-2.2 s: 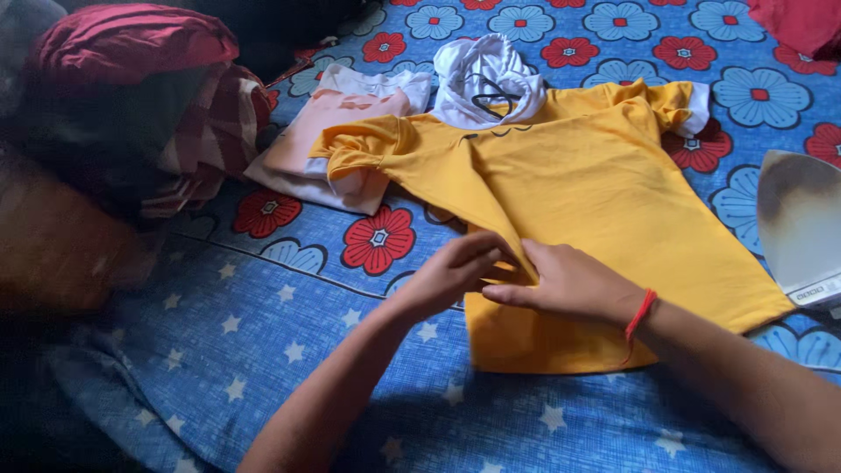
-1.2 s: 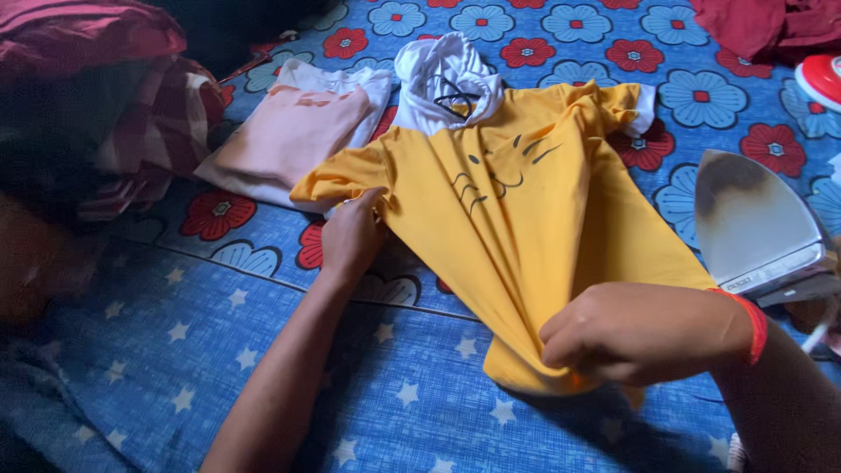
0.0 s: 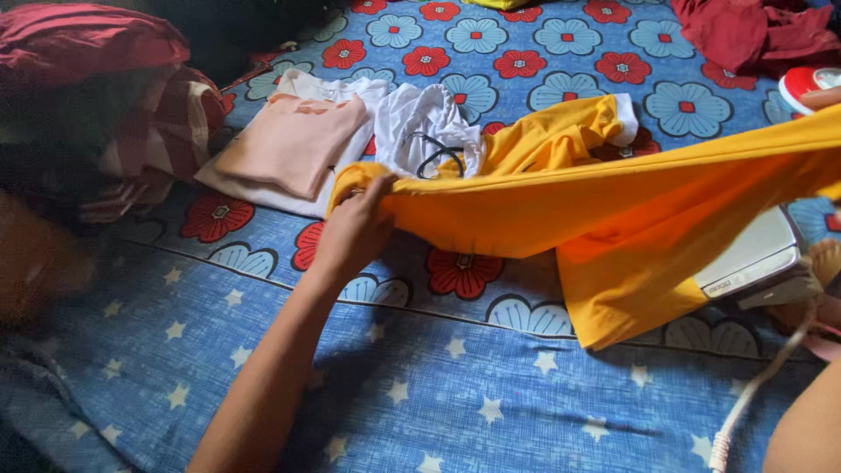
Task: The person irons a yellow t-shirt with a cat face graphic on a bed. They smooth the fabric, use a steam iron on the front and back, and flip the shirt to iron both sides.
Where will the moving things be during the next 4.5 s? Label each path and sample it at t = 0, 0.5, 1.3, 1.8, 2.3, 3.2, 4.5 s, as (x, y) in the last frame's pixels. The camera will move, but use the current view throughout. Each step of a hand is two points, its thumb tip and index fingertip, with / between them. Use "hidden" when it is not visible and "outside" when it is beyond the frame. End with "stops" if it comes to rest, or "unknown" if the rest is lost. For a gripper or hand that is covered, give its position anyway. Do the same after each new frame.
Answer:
yellow t-shirt with white hood: (559, 210) (544, 203) (490, 155) (460, 297) (410, 406) (549, 331) (544, 321)
left hand: (392, 217)/(391, 179) (415, 174)/(419, 148) (252, 82)/(239, 50) (283, 197)/(262, 158) (294, 238)/(273, 196) (368, 293)/(362, 243) (388, 183)/(391, 177)
right hand: (757, 177)/(736, 150) (558, 243)/(562, 220) (684, 176)/(741, 133) (613, 354)/(591, 273) (688, 371)/(619, 325) (750, 256)/(678, 220) (672, 184)/(678, 172)

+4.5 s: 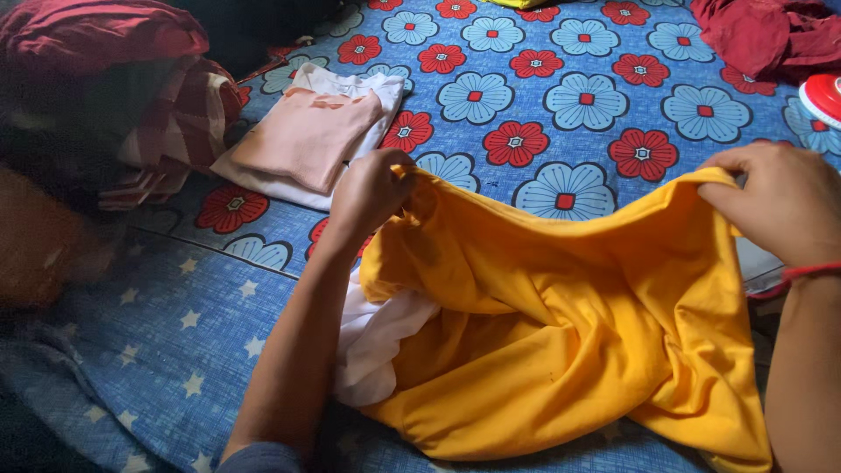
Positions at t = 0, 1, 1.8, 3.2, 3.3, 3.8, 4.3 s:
yellow t-shirt with white hood: (565, 322) (547, 270) (522, 238) (522, 207) (527, 206) (501, 215) (484, 203)
white electric iron: (760, 263) (760, 263) (760, 263) (768, 219) (771, 205) (774, 156) (788, 141)
left hand: (411, 179)/(414, 173) (418, 125)/(416, 126) (439, 100)/(435, 98) (679, 321)/(694, 284) (687, 315)/(722, 278) (689, 302)/(683, 293) (588, 202)/(569, 183)
right hand: (701, 187)/(708, 175) (664, 140)/(672, 141) (619, 130)/(636, 107) (784, 204)/(785, 216) (784, 195)/(785, 204) (785, 147)/(813, 153) (686, 81)/(693, 71)

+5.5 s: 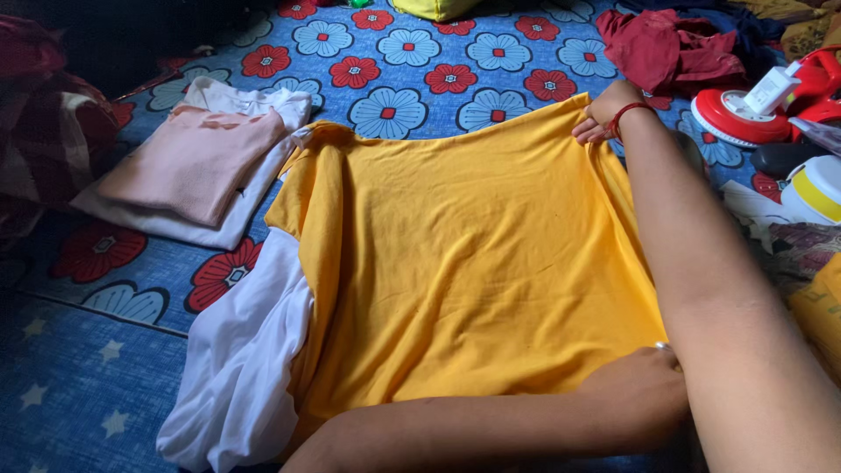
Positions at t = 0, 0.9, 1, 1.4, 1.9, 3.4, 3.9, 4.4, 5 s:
yellow t-shirt with white hood: (453, 263) (480, 287) (479, 286) (490, 272) (461, 285) (468, 275) (456, 287) stops
left hand: (676, 410)/(693, 397) (372, 237)/(376, 228) (311, 220)/(300, 211) (301, 252)/(270, 262) (227, 191)/(230, 185) (284, 388)/(345, 347) (293, 302)/(310, 307) (266, 251)/(294, 274) (267, 393)/(282, 293)
right hand: (587, 108)/(583, 117) (448, 209)/(445, 183) (413, 240)/(409, 212) (333, 383)/(334, 333) outside/(298, 416) (382, 321)/(377, 306) (338, 390)/(328, 311) (291, 410)/(282, 316) (363, 304)/(338, 296)

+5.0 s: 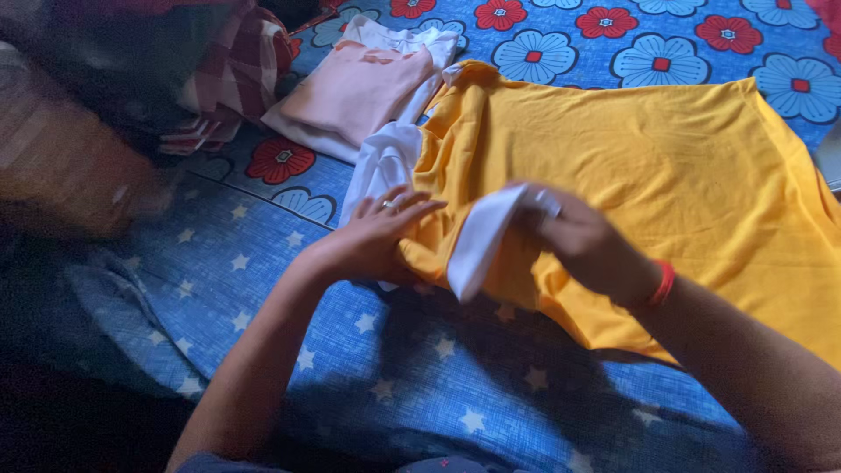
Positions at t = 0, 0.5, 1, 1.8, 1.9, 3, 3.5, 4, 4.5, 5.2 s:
yellow t-shirt with white hood: (618, 210) (601, 222) (591, 218) (597, 225) (599, 222) (593, 224) (596, 226) (589, 225) (599, 215) (583, 212)
left hand: (418, 286)/(441, 204) (352, 190)/(357, 186) (327, 202)/(325, 188) (435, 108)/(431, 100) (433, 95)/(431, 91) (439, 85)/(423, 73) (434, 88)/(416, 83) (422, 86)/(414, 61) (508, 174)/(513, 148) (612, 340)/(628, 330)
right hand: (528, 213)/(501, 206) (474, 307)/(455, 303) (451, 356)/(441, 354) (470, 333)/(458, 319) (468, 337)/(458, 320) (474, 331)/(464, 315) (471, 341)/(461, 324) (459, 375)/(444, 361) (504, 364)/(481, 334) (679, 360)/(664, 338)

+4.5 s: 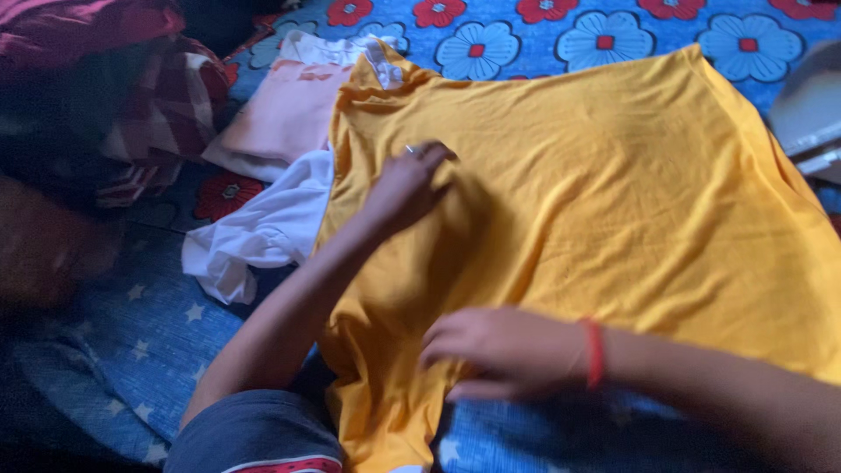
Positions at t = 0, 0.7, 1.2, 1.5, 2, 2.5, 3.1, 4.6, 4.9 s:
yellow t-shirt with white hood: (545, 217) (526, 219) (519, 213) (524, 208) (521, 198) (521, 198) (521, 198) (512, 234) (503, 234)
white electric iron: (811, 121) (811, 121) (811, 121) (811, 121) (811, 121) (791, 98) outside (425, 193) (416, 181)
left hand: (450, 187)/(451, 160) (567, 352)/(584, 337) (609, 352)/(607, 337) (625, 408)/(623, 374) (626, 316)/(650, 265) (623, 307)/(641, 257) (621, 313)/(642, 264) (353, 166)/(334, 159) (344, 169)/(331, 148)
right hand: (454, 401)/(428, 370) (635, 364)/(619, 342) (777, 354)/(742, 311) (788, 360)/(773, 336) outside (825, 132)/(835, 121) outside (401, 155)/(421, 154) (394, 147)/(409, 142)

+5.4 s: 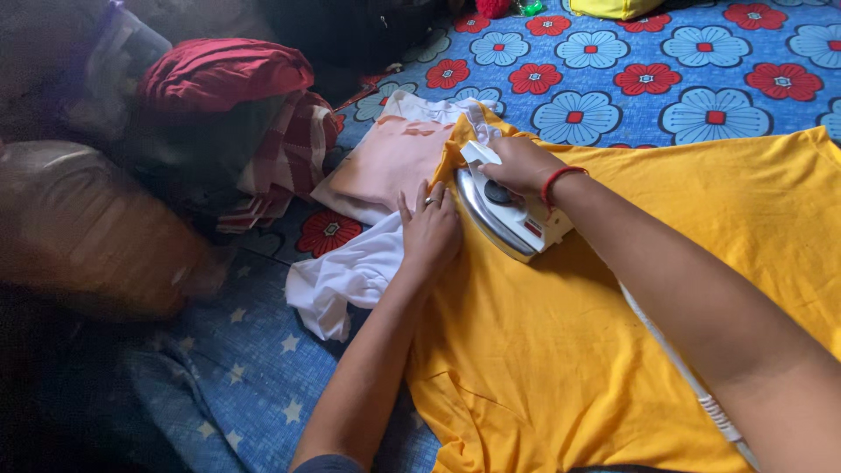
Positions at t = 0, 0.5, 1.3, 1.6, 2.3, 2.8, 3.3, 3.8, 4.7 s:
white electric iron: (510, 208) (543, 213) (579, 203) (625, 187) (729, 198) (758, 186) (806, 213) (789, 166) (818, 182)
left hand: (452, 214)/(446, 188) (452, 212)/(444, 188) (498, 234)/(481, 202) stops
right hand: (481, 170)/(492, 156) (519, 171)/(535, 163) (568, 158)/(576, 136) (613, 141)/(628, 128) (733, 152)/(735, 137) (772, 144)/(779, 126) (828, 166)/(836, 154) (817, 113)/(836, 101) outside

